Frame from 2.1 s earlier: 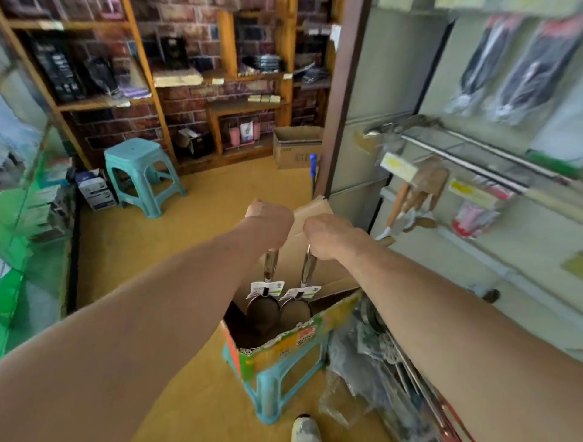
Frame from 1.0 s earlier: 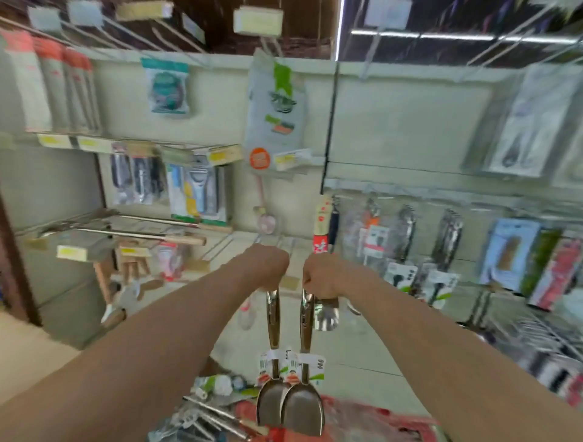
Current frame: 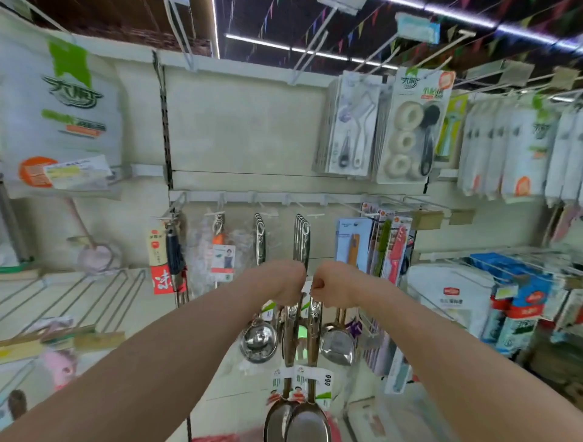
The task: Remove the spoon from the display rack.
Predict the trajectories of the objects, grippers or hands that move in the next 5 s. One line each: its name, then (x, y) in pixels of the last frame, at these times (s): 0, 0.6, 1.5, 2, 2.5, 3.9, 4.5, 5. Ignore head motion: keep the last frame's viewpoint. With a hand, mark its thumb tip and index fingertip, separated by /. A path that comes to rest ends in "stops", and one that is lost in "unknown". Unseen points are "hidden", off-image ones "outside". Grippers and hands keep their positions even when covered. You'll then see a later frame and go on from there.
steel spatula with white label: (289, 365) (293, 306) (292, 306) (283, 293) (288, 297) (284, 300) (286, 294) (281, 299)
steel spatula with white label: (312, 369) (304, 307) (321, 302) (311, 288) (315, 283) (306, 282) (308, 275) (304, 273)
left hand: (292, 291)/(286, 297) (298, 256)/(300, 259) (302, 231)/(303, 238) (308, 232)/(307, 241) (317, 230)/(310, 239) (309, 231)/(304, 237) (299, 233)/(301, 235) (295, 240)/(299, 241)
right hand: (318, 287)/(327, 300) (308, 251)/(313, 258) (310, 233)/(309, 240) (309, 220)/(309, 226) (307, 221)/(306, 225) (302, 222)/(308, 228) (297, 222)/(302, 222) (301, 228)/(298, 224)

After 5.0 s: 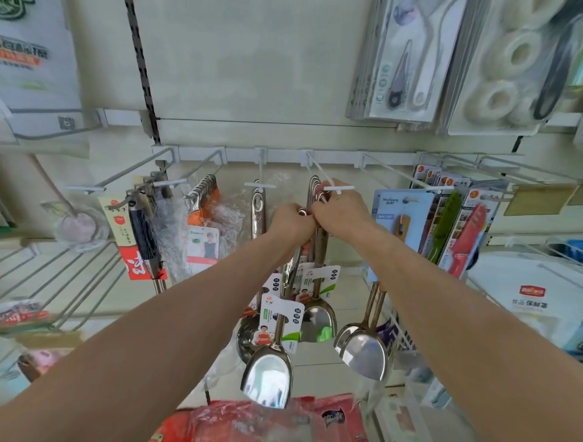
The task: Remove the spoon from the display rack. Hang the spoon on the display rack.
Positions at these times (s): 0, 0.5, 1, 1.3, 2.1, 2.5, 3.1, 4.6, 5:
steel spatula with white label: (282, 305) (287, 324) (299, 322) (305, 318) (317, 302) (319, 286) (316, 291) stops
wooden-handled spatulas with blue cards: (383, 284) (383, 284) (383, 284) (383, 284) (383, 284) (383, 284) (383, 284) (359, 248) (352, 239)
left hand: (309, 220)/(314, 223) (315, 205)/(320, 231) (317, 222)/(333, 240) (322, 249)/(334, 243) (337, 223)/(329, 235) (330, 223)/(325, 236) (358, 258)/(340, 270) (359, 204)/(364, 203) (355, 175)/(346, 183)
right hand: (318, 203)/(315, 196) (324, 225)/(329, 236) (320, 231)/(318, 242) (323, 222)/(320, 231) (332, 198)/(323, 199) (324, 209)/(338, 218) (357, 215)/(351, 204) (382, 199)/(381, 195) (376, 175)/(374, 178)

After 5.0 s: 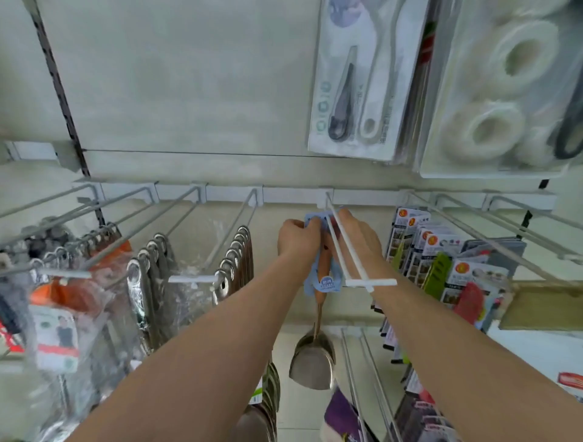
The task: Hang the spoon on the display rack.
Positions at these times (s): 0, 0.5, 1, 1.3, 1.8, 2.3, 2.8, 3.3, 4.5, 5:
steel spatula with white label: (239, 369) (239, 369) (239, 369) (239, 369) (238, 372) (251, 333) (258, 321) (254, 317) (256, 307) (248, 319)
bunch of steel spatulas: (252, 337) (252, 337) (252, 337) (252, 337) (250, 346) (256, 317) (264, 299) (262, 297) (259, 288) (259, 290)
left hand: (315, 218)/(307, 227) (321, 215)/(312, 226) (305, 261)/(312, 269) (272, 311)/(281, 308) (230, 319)/(221, 293) (238, 292)/(241, 283) (264, 274)/(253, 269) (239, 312)/(235, 287) (231, 353)/(249, 349) (203, 387)/(210, 375)
right hand: (336, 223)/(337, 225) (342, 217)/(339, 219) (316, 262)/(318, 271) (279, 286)/(278, 290) (208, 275)/(237, 270) (228, 254)/(245, 256) (248, 240)/(252, 247) (269, 332)/(275, 338) (277, 369)/(287, 378) (239, 353)/(247, 344)

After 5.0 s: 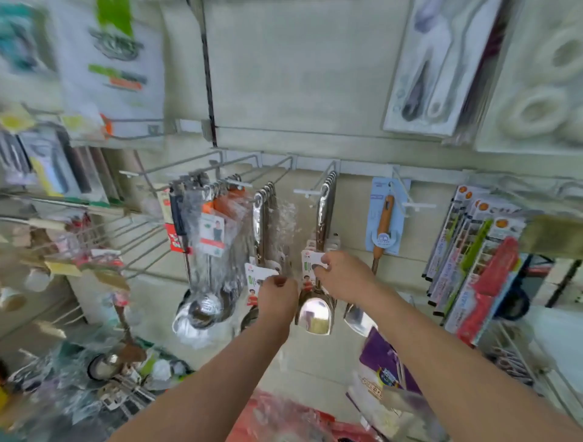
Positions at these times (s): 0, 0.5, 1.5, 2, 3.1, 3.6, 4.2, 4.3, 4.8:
bunch of steel ladles: (261, 266) (261, 273) (272, 246) (278, 241) (293, 248) (288, 243) stops
plastic-wrapped orange-handled ladles: (212, 257) (212, 257) (212, 257) (212, 257) (212, 257) (212, 257) (212, 257) (211, 250) (228, 246)
left hand: (290, 285)/(294, 281) (263, 240)/(244, 227) (276, 242)/(268, 221) (274, 258)/(274, 248) (273, 270)/(281, 278) (276, 287)/(274, 284) (226, 258)/(232, 266) (212, 243)/(211, 244) (218, 219)/(223, 210)
right hand: (318, 265)/(321, 265) (256, 217)/(263, 210) (270, 194)/(284, 194) (274, 208)/(280, 209) (281, 298)/(306, 277) (286, 299)/(296, 292) (219, 221)/(226, 222) (199, 209)/(213, 201) (223, 189)/(235, 196)

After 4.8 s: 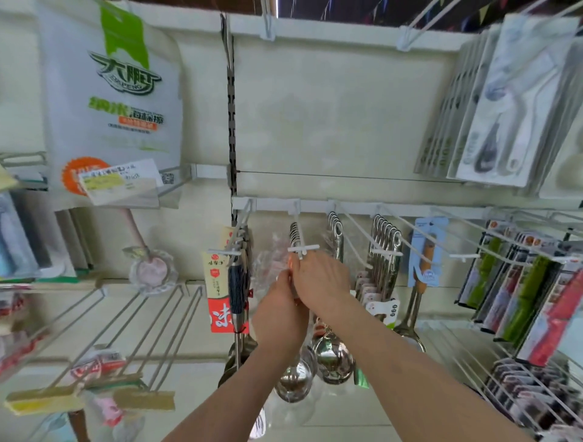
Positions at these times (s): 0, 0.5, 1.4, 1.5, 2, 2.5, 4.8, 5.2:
plastic-wrapped orange-handled ladles: (295, 314) (289, 295) (292, 296) (290, 295) (284, 292) (287, 292) (301, 295) (301, 295)
black-handled spatulas with red tags: (237, 328) (237, 328) (237, 328) (237, 328) (237, 328) (237, 328) (236, 319) (239, 309)
left hand: (298, 287)/(294, 274) (289, 260)/(294, 270) (280, 348)/(261, 336) (275, 354)/(263, 334) (262, 311)/(267, 310) (273, 283)/(283, 293) unknown
right hand: (298, 249)/(303, 254) (297, 247)/(296, 252) (316, 332)/(315, 333) (309, 340)/(306, 340) (295, 324)/(297, 312) (285, 340)/(295, 307) (235, 263)/(242, 265) unknown

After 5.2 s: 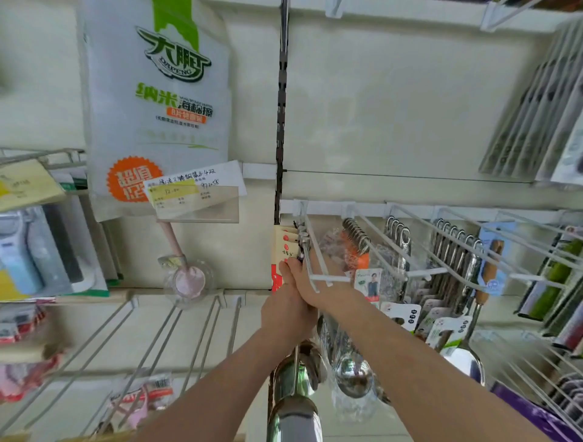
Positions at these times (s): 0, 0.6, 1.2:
black-handled spatulas with red tags: (295, 327) (293, 310) (293, 310)

